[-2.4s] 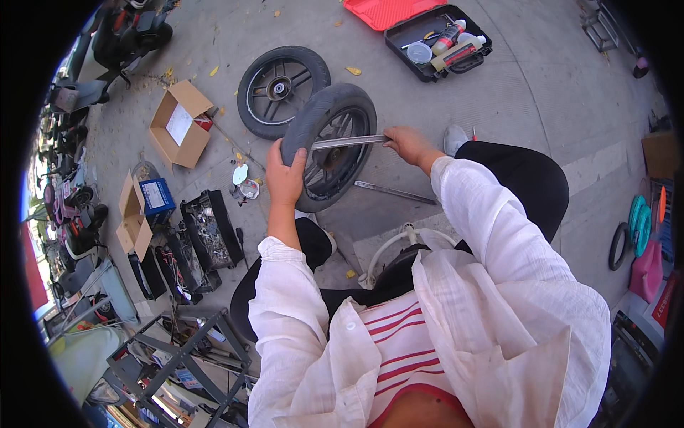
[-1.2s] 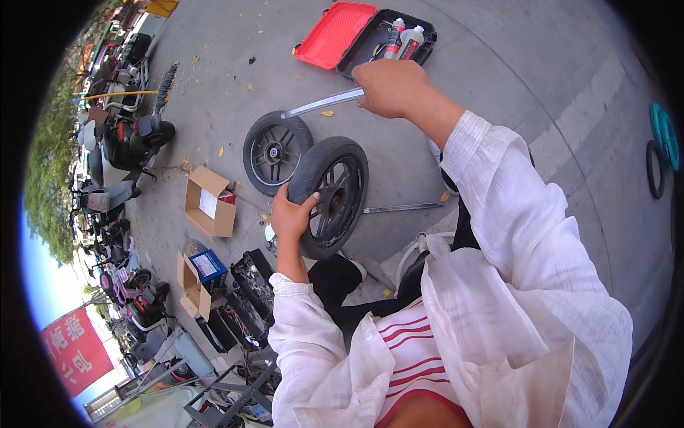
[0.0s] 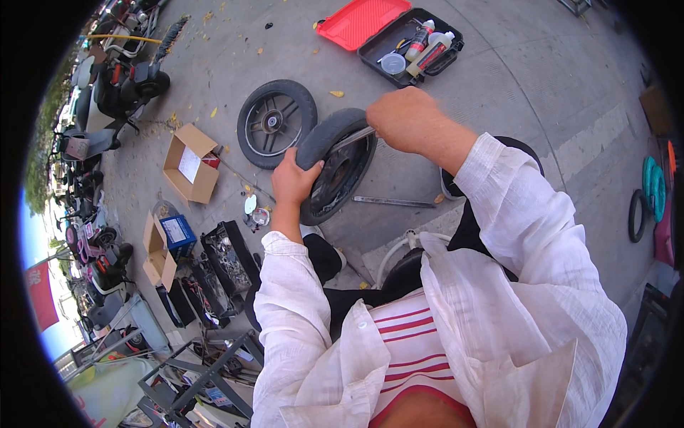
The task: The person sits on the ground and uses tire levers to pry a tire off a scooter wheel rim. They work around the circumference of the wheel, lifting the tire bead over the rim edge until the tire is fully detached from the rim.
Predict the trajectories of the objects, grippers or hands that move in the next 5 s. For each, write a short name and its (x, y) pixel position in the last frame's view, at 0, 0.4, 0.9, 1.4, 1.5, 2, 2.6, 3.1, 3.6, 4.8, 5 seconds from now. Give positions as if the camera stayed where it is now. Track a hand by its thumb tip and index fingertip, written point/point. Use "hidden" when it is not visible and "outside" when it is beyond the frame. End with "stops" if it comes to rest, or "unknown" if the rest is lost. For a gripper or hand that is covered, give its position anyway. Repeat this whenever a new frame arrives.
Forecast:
worn gray-black scooter tire: (335, 166) (323, 165) (321, 164) (320, 162) (320, 163) (332, 173) (346, 176) (355, 171) (358, 179) stops
flat steel tire lever: (361, 135) (352, 152) (350, 162) (338, 174) (343, 177) (394, 170) (394, 184) (367, 91) (278, 109) (339, 116) (345, 133)
left hand: (321, 163)/(297, 150) (304, 160)/(280, 152) (302, 159)/(277, 150) (296, 156)/(277, 152) (288, 153)/(279, 153) (294, 170)/(304, 166) (317, 183)/(323, 183) (338, 184)/(347, 181) (352, 185)/(361, 184) (360, 186)/(368, 188) (360, 184)/(368, 187)
right hand: (385, 133)/(391, 126) (377, 161)/(388, 153) (364, 174)/(379, 174) (350, 188)/(358, 193) (356, 191)/(364, 196) (401, 184)/(406, 194) (408, 187)/(404, 206) (364, 96)/(359, 101) (278, 110)/(282, 121) (317, 119)/(338, 139) (321, 141)/(344, 161)

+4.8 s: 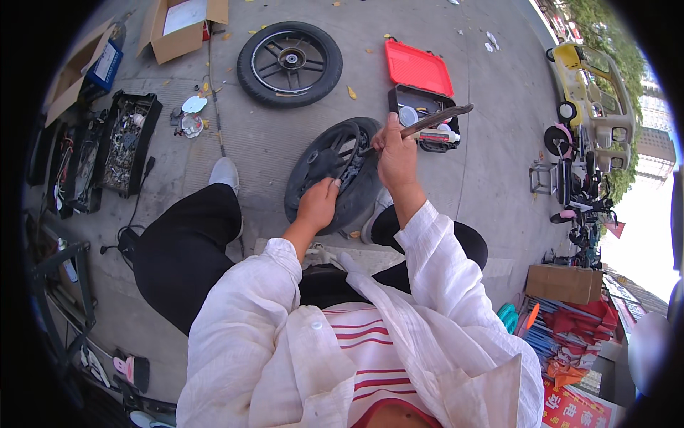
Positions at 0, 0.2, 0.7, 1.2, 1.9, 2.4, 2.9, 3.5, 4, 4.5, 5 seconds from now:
flat steel tire lever: (411, 128) (410, 144) (401, 130) (388, 128) (378, 140) (388, 149) (364, 162) (400, 141) (415, 117) (364, 98) (335, 115)
left hand: (337, 182)/(334, 187) (338, 179)/(335, 186) (336, 178)/(333, 185) (337, 176)/(334, 185) (331, 169)/(338, 178) (333, 170)/(338, 177) (331, 176)/(335, 185) (336, 165)/(339, 179) (335, 166)/(327, 176) (339, 181)/(331, 185) (343, 191)/(335, 194)
right hand: (394, 113)/(387, 139) (386, 129)/(380, 159) (380, 116)/(377, 142) (363, 122)/(366, 152) (347, 135)/(351, 167) (366, 137)/(368, 164) (332, 164)/(335, 185) (394, 130)/(379, 146) (424, 99)/(389, 111) (367, 74)/(352, 89) (327, 91)/(328, 116)

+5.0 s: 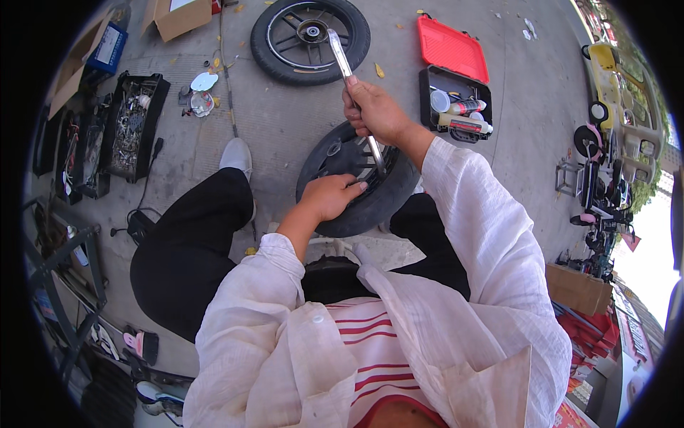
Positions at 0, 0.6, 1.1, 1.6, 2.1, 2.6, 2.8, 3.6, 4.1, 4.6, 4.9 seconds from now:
worn gray-black scooter tire: (358, 180) (354, 180) (352, 183) (358, 163) (362, 165) (358, 174) (361, 168) (361, 158) (356, 150) (372, 161) (384, 162)
black spoked wheel rim with sealant residue: (348, 167) (345, 167) (344, 169) (350, 146) (353, 151) (351, 158) (350, 149) (340, 138) (329, 116) (340, 124) (338, 133)
flat steel tire lever: (358, 103) (353, 104) (356, 110) (421, 132) (416, 160) (423, 180) (428, 170) (403, 179) (320, 164) (422, 133) (435, 127)
left hand: (364, 185)/(355, 186) (364, 185)/(353, 188) (366, 179)/(352, 186) (355, 148)/(344, 161) (369, 151)/(361, 146) (382, 157)/(369, 164) (376, 142)/(365, 153) (349, 106)/(335, 123) (319, 75)/(311, 97) (331, 96)/(344, 113) (324, 105)/(337, 122)
right hand: (350, 75)/(350, 103) (343, 76)/(348, 105) (347, 91)/(352, 121) (448, 119)/(404, 141) (444, 165)/(457, 150) (455, 191)/(467, 189) (455, 191)/(472, 189) (417, 213)/(425, 225) (353, 211)/(356, 214) (383, 163)/(386, 173) (411, 154)/(403, 159)

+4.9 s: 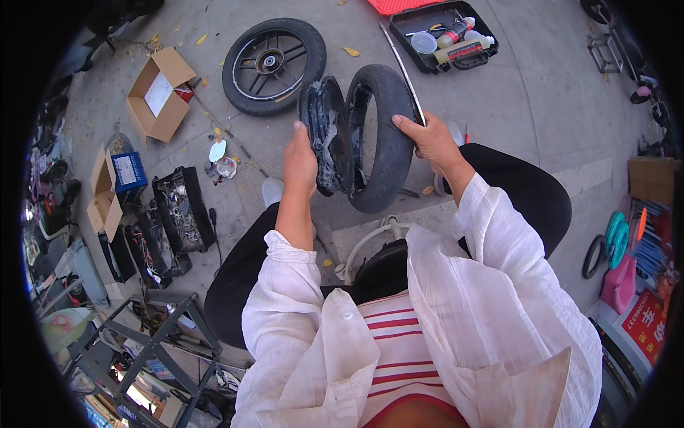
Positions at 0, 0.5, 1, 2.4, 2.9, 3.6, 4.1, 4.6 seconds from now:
worn gray-black scooter tire: (378, 138) (366, 136) (367, 135) (350, 138) (352, 137) (352, 139) (353, 136) (349, 140)
black spoked wheel rim with sealant residue: (326, 136) (328, 138) (318, 148) (321, 166) (327, 169) (341, 182) (337, 185) (335, 191)
flat steel tire lever: (405, 76) (373, 71) (370, 75) (300, 110) (303, 114) (303, 113) (302, 114) (298, 121)
left hand: (296, 123)/(322, 127) (302, 126)/(323, 131) (280, 139)/(304, 137) (303, 171)/(320, 161) (343, 182)/(318, 179) (333, 196)/(323, 172) (337, 194)/(286, 151) (339, 187)/(283, 139)
right hand: (394, 118)/(399, 123) (365, 113)/(371, 114) (366, 115)/(382, 113) (346, 141)/(335, 109) (353, 140)/(334, 109) (355, 138)/(337, 109) (354, 138)/(336, 111) (349, 146)/(331, 113)

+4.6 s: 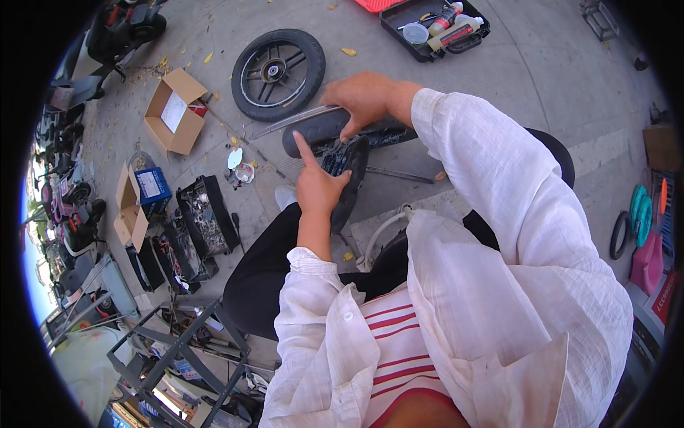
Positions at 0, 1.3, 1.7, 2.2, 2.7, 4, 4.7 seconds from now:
worn gray-black scooter tire: (348, 129) (356, 135) (361, 136) (361, 135) (360, 135) (364, 139) (366, 138)
black spoked wheel rim with sealant residue: (342, 180) (351, 182) stops
flat steel tire lever: (299, 118) (346, 103) (413, 192) (403, 183) (400, 188) (399, 174) (397, 189)
left hand: (346, 176)/(289, 136) (364, 191)/(305, 155) (366, 192)/(308, 156) (365, 191)/(307, 155) (366, 192)/(308, 155) (363, 198)/(324, 155) (363, 199)/(322, 156)
right hand: (349, 135)/(329, 107) (383, 120)/(376, 105) (454, 209)/(446, 197) (432, 203)/(429, 196) (429, 203)/(413, 188) (411, 179)/(401, 167) (419, 199)/(407, 185)

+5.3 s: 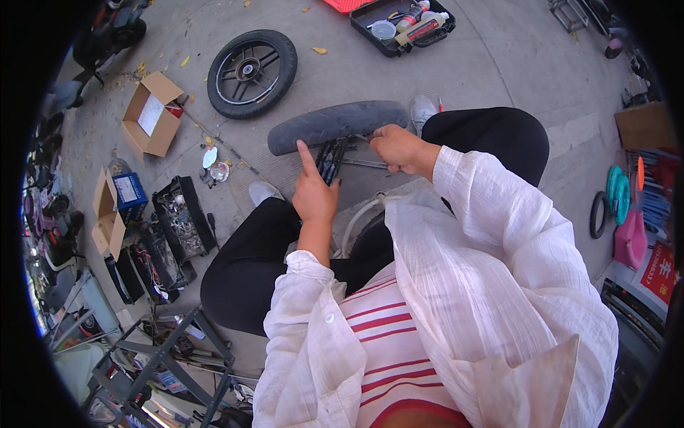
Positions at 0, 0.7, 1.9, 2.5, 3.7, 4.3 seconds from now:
worn gray-black scooter tire: (338, 123) (340, 138) (336, 134) (333, 108) (309, 93) (287, 90)
black spoked wheel rim with sealant residue: (328, 168) (323, 185) (324, 185) (255, 182) (202, 199) (211, 217)
flat steel tire lever: (369, 140) (379, 158) (337, 89) stops
left hand: (335, 184)/(294, 144) (331, 188)/(284, 161) (328, 182)/(272, 155) (214, 176)/(217, 179) (163, 202)/(166, 205) (191, 220)/(183, 226)
right hand: (373, 148)/(365, 145) (399, 166)/(383, 155) (360, 145)/(346, 116) (343, 100)/(339, 88) (311, 73)/(302, 60) (274, 56)/(269, 49)

